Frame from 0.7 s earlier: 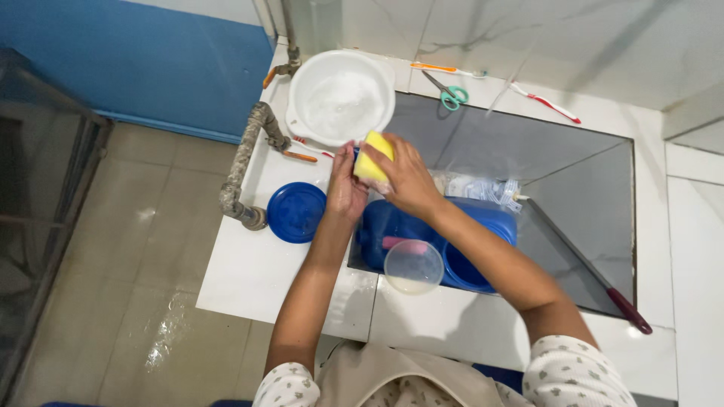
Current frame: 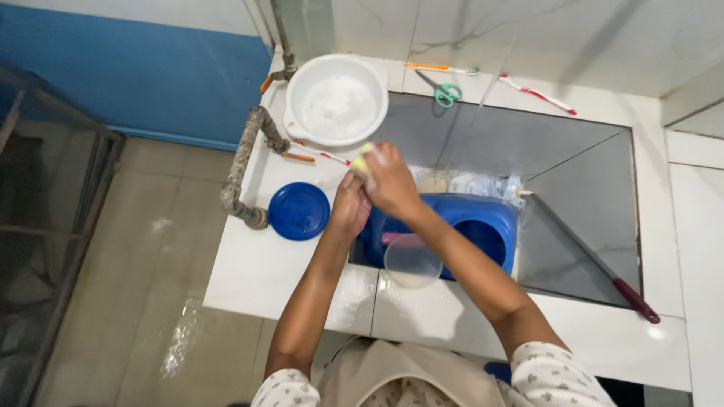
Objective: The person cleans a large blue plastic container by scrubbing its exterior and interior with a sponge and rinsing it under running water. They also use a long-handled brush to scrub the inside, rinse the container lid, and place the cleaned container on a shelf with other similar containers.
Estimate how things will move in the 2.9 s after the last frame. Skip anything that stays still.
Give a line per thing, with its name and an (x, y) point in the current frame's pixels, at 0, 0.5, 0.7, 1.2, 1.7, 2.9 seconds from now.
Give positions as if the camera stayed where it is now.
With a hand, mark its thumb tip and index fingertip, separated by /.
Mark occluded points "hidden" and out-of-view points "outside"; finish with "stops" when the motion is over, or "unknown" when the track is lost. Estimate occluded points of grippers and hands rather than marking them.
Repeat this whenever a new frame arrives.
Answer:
yellow and green sponge: (362, 162) (407, 166) (403, 167) (388, 145) (373, 170) (409, 128)
large round blue lid: (299, 210) (299, 210) (299, 210) (392, 195) (412, 164) (396, 177)
left hand: (356, 167)/(366, 156) (347, 202)/(315, 183) (334, 211)/(319, 195) (370, 183)/(385, 176) (366, 160)/(388, 153) (355, 167)/(381, 156)
right hand: (363, 169)/(365, 151) (419, 146)/(398, 151) (414, 146)/(398, 146) (385, 170)/(381, 153) (379, 183)/(383, 163) (403, 145)/(414, 129)

